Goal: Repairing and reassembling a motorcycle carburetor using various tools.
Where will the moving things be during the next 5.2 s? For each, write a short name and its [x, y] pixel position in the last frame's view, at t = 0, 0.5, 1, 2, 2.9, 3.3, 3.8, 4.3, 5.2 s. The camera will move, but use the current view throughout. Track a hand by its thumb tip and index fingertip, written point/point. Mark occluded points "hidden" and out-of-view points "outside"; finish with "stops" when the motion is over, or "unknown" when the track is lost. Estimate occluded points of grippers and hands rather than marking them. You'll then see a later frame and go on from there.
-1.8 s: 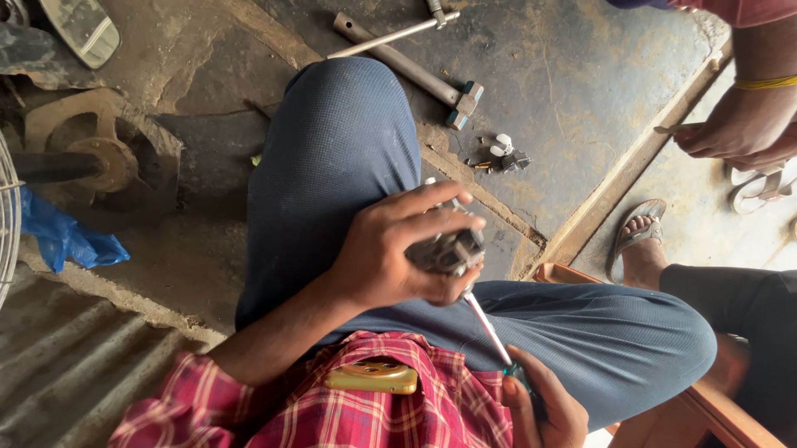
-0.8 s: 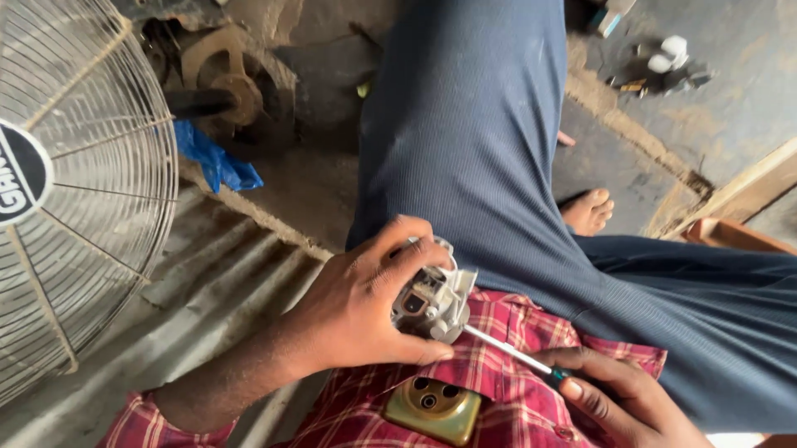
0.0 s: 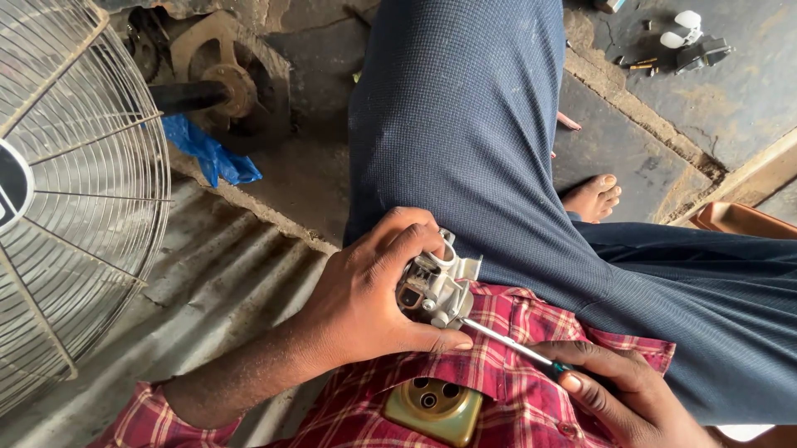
silver carburetor body: [435, 283] [435, 282] [435, 282] [441, 280] [448, 294] [445, 292] [445, 294] [375, 216] [379, 211]
blue-handled screwdriver: [548, 363] [544, 359] [546, 359] [548, 354] [551, 376] [544, 359] [583, 328] [569, 311] [513, 294]
left hand: [467, 349]/[437, 252] [465, 350]/[448, 243] [465, 350]/[448, 243] [474, 341]/[447, 218] [465, 352]/[467, 256] [463, 349]/[456, 265] [471, 350]/[459, 249] [403, 293]/[360, 188] [404, 286]/[359, 180]
right hand: [571, 379]/[542, 351] [565, 366]/[543, 349] [569, 365]/[543, 352] [571, 354]/[541, 345] [566, 353]/[548, 384] [555, 362]/[542, 384] [584, 316]/[598, 283] [573, 337]/[587, 287] [521, 327]/[517, 285]

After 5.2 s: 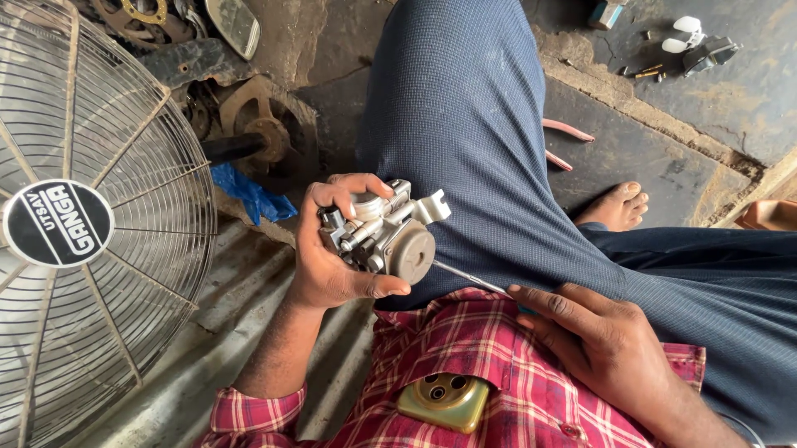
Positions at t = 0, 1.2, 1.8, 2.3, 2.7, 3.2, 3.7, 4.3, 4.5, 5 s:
silver carburetor body: [370, 229] [418, 279] [423, 275] [663, 173] [643, 157] [648, 161] stops
blue-handled screwdriver: [514, 299] [543, 318] [543, 308] outside outside outside outside outside outside outside
round grey carburetor cover: [412, 254] [450, 296] [457, 299] [716, 172] [684, 138] [693, 144] [700, 150] stops
left hand: [398, 295]/[352, 203] [419, 297]/[410, 266] [421, 288]/[416, 255] [661, 125]/[689, 112] [637, 101]/[667, 100] [644, 104]/[673, 106] [648, 109]/[679, 105] stops
right hand: [525, 331]/[517, 290] [554, 320]/[533, 322] [601, 345]/[554, 305] outside outside outside outside outside outside [787, 177]/outside

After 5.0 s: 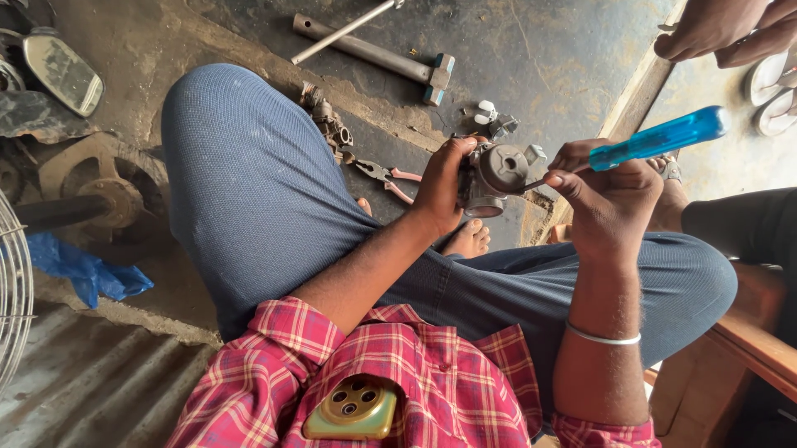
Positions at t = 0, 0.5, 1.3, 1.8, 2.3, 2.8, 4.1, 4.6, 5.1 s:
blue-handled screwdriver: [604, 158] [593, 146] [605, 155] [603, 147] [613, 154] [606, 143] [616, 141] [614, 136] [616, 130]
right hand: [549, 174]/[564, 162] [554, 172]/[573, 163] [557, 174]/[574, 159] [568, 172]/[584, 154] [565, 174]/[585, 163] [566, 169]/[575, 149] [567, 164]/[583, 150] [571, 164]/[580, 153] [580, 159]/[591, 138]

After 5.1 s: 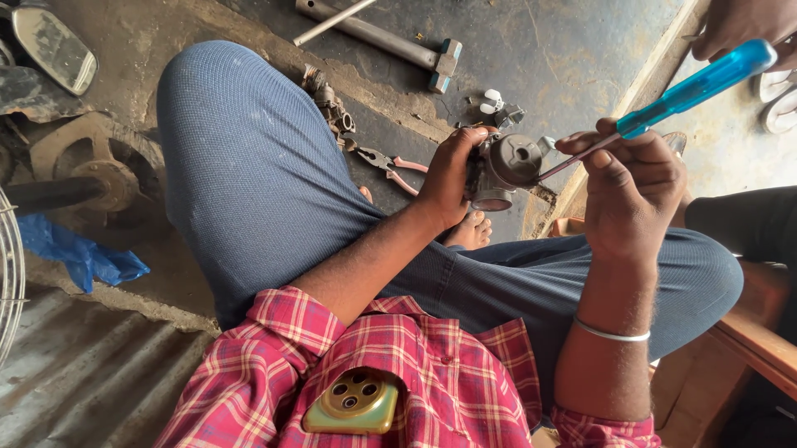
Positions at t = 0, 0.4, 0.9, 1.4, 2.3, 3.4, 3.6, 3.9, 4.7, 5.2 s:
silver carburetor body: [487, 175] [488, 176] [487, 175] [489, 177] [498, 190] [499, 194] stops
blue-handled screwdriver: [631, 126] [627, 136] [638, 132] [648, 133] [665, 140] [613, 155] [614, 151] [617, 168] [600, 171] [619, 154]
round grey carburetor cover: [518, 158] [519, 160] [520, 159] [522, 160] [537, 180] [542, 186] [541, 186] [537, 190] [537, 191] [544, 187]
left hand: [477, 130]/[498, 129] [476, 131]/[497, 130] [477, 131]/[499, 129] [478, 133]/[499, 131] [498, 146]/[512, 145] [504, 152]/[517, 152] stops
right hand: [593, 154]/[605, 133] [582, 160]/[598, 149] [603, 152]/[604, 143] [615, 152]/[610, 148] [619, 153]/[620, 147] [562, 161]/[573, 160] [571, 161]/[570, 146] [540, 172]/[558, 158] [545, 175]/[560, 159] [568, 160]/[568, 140]

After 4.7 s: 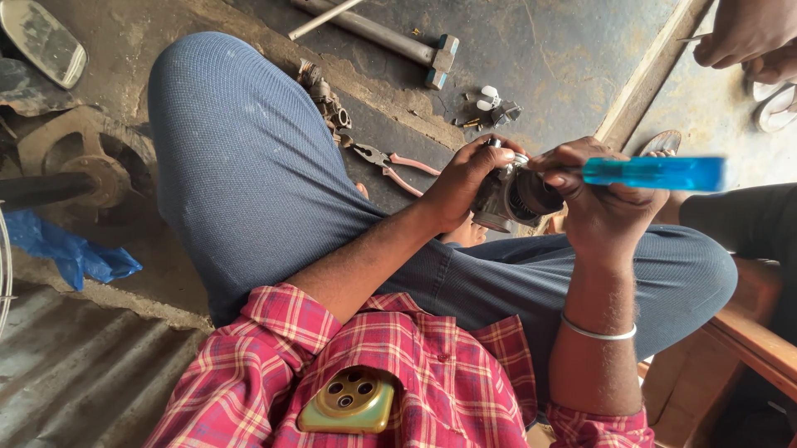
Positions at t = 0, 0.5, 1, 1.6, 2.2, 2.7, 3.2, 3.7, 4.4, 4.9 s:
blue-handled screwdriver: [601, 172] [621, 156] [619, 163] [621, 164] [616, 142] [623, 152] [617, 144] [614, 133] [630, 146] [630, 163]
right hand: [546, 176]/[561, 159] [570, 161]/[570, 141] [564, 171]/[584, 163] [558, 175]/[578, 162] [572, 161]/[579, 137] [561, 163]/[591, 153] [562, 165]/[579, 149] [571, 161]/[594, 125] [574, 161]/[591, 138] [548, 171]/[572, 153]

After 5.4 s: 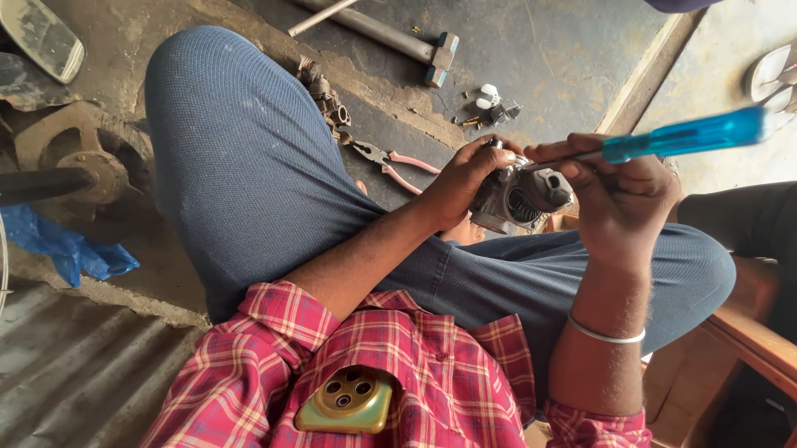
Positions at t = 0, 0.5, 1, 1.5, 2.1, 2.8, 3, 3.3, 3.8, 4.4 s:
silver carburetor body: [502, 199] [504, 198] [499, 196] [497, 196] [495, 195] [493, 196] [496, 197] [497, 180] [465, 129] [458, 129]
blue-handled screwdriver: [620, 149] [641, 135] [606, 99] [607, 102] [588, 122] [593, 124] [595, 124] [559, 116] [519, 122] [513, 127]
round grey carburetor cover: [547, 188] [551, 185] [543, 168] [546, 167] [557, 153] [564, 145] [564, 144] hidden hidden hidden
long coil spring: [523, 207] [528, 201] [526, 188] [529, 187] [537, 182] [547, 172] [549, 172] [567, 169] [518, 107] [515, 97]
left hand: [506, 154]/[520, 154] [506, 154]/[520, 156] [499, 152]/[504, 161] [499, 152]/[504, 162] [498, 152]/[499, 161] [493, 153]/[495, 162] [493, 153]/[497, 160] [492, 141]/[506, 140] [441, 92]/[449, 92] [440, 85]/[445, 85]
right hand: [564, 158]/[575, 140] [581, 146]/[567, 153] [581, 106]/[563, 124] [593, 104]/[572, 124] [602, 108]/[576, 117] [608, 116]/[585, 118] [608, 115]/[586, 117] [546, 114]/[535, 126] [506, 117]/[490, 123] [511, 132]/[499, 140]

